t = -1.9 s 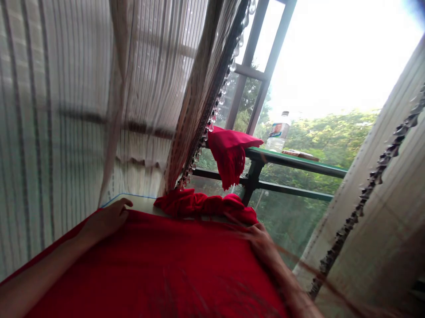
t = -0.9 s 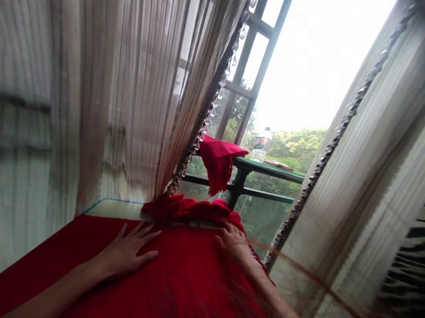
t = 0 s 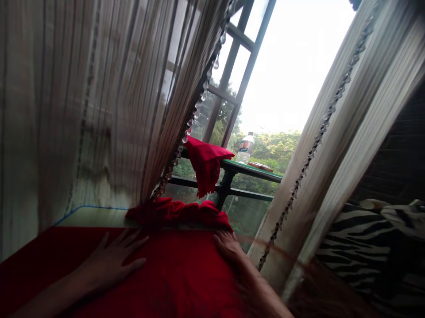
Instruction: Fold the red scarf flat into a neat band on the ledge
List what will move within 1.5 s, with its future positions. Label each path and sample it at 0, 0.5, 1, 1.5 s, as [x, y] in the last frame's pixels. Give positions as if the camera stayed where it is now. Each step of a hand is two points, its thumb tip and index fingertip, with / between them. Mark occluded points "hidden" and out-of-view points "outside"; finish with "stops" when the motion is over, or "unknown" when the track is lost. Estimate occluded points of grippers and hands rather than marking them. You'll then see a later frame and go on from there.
red fringed scarf: [139, 276] [138, 279] [139, 278] [150, 281]
right hand: [214, 238]/[213, 231] [177, 252]/[179, 235] [228, 239]/[224, 231] outside/[202, 289]

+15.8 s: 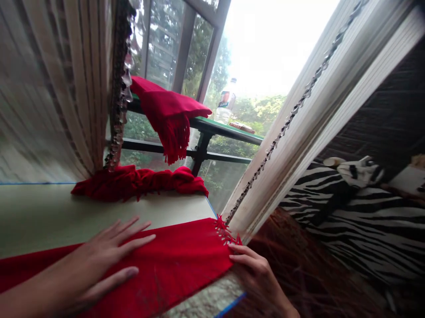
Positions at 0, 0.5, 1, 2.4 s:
red fringed scarf: [113, 278] [123, 270] [135, 265] [132, 262]
left hand: [139, 271]/[159, 240] [208, 291]/[229, 276] [206, 288]/[228, 271] [219, 302]/[235, 270]
right hand: [237, 267]/[229, 260] [238, 267]/[228, 258] [240, 269]/[233, 259] [203, 215]/[204, 216]

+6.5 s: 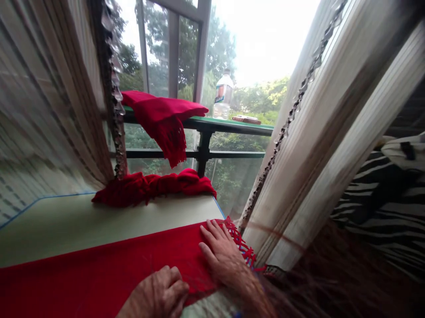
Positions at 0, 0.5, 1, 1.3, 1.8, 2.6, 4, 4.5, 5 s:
red fringed scarf: [110, 276] [116, 276] [117, 276] [112, 281] [105, 290] [96, 297] [146, 260] stops
right hand: [200, 245]/[200, 228] [201, 245]/[201, 228] [205, 250]/[203, 231] [206, 251]/[204, 231] [204, 270]/[202, 238] [198, 253]/[194, 231] [246, 269]/[239, 270] [252, 263]/[244, 265] unknown

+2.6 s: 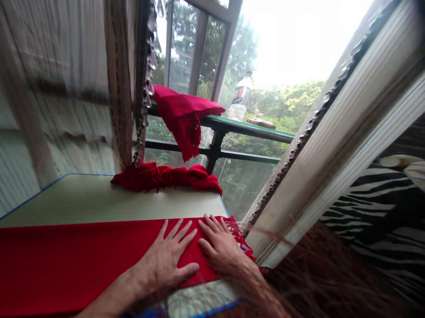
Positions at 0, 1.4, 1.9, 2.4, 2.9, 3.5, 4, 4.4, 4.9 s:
red fringed scarf: [113, 261] [155, 240] [154, 240] [155, 239] [154, 241] [155, 243] [156, 243] [157, 243] [151, 244]
left hand: [197, 267]/[198, 233] [206, 275]/[220, 244] unknown
right hand: [201, 241]/[199, 222] [245, 264]/[238, 263] [251, 259]/[244, 260] unknown

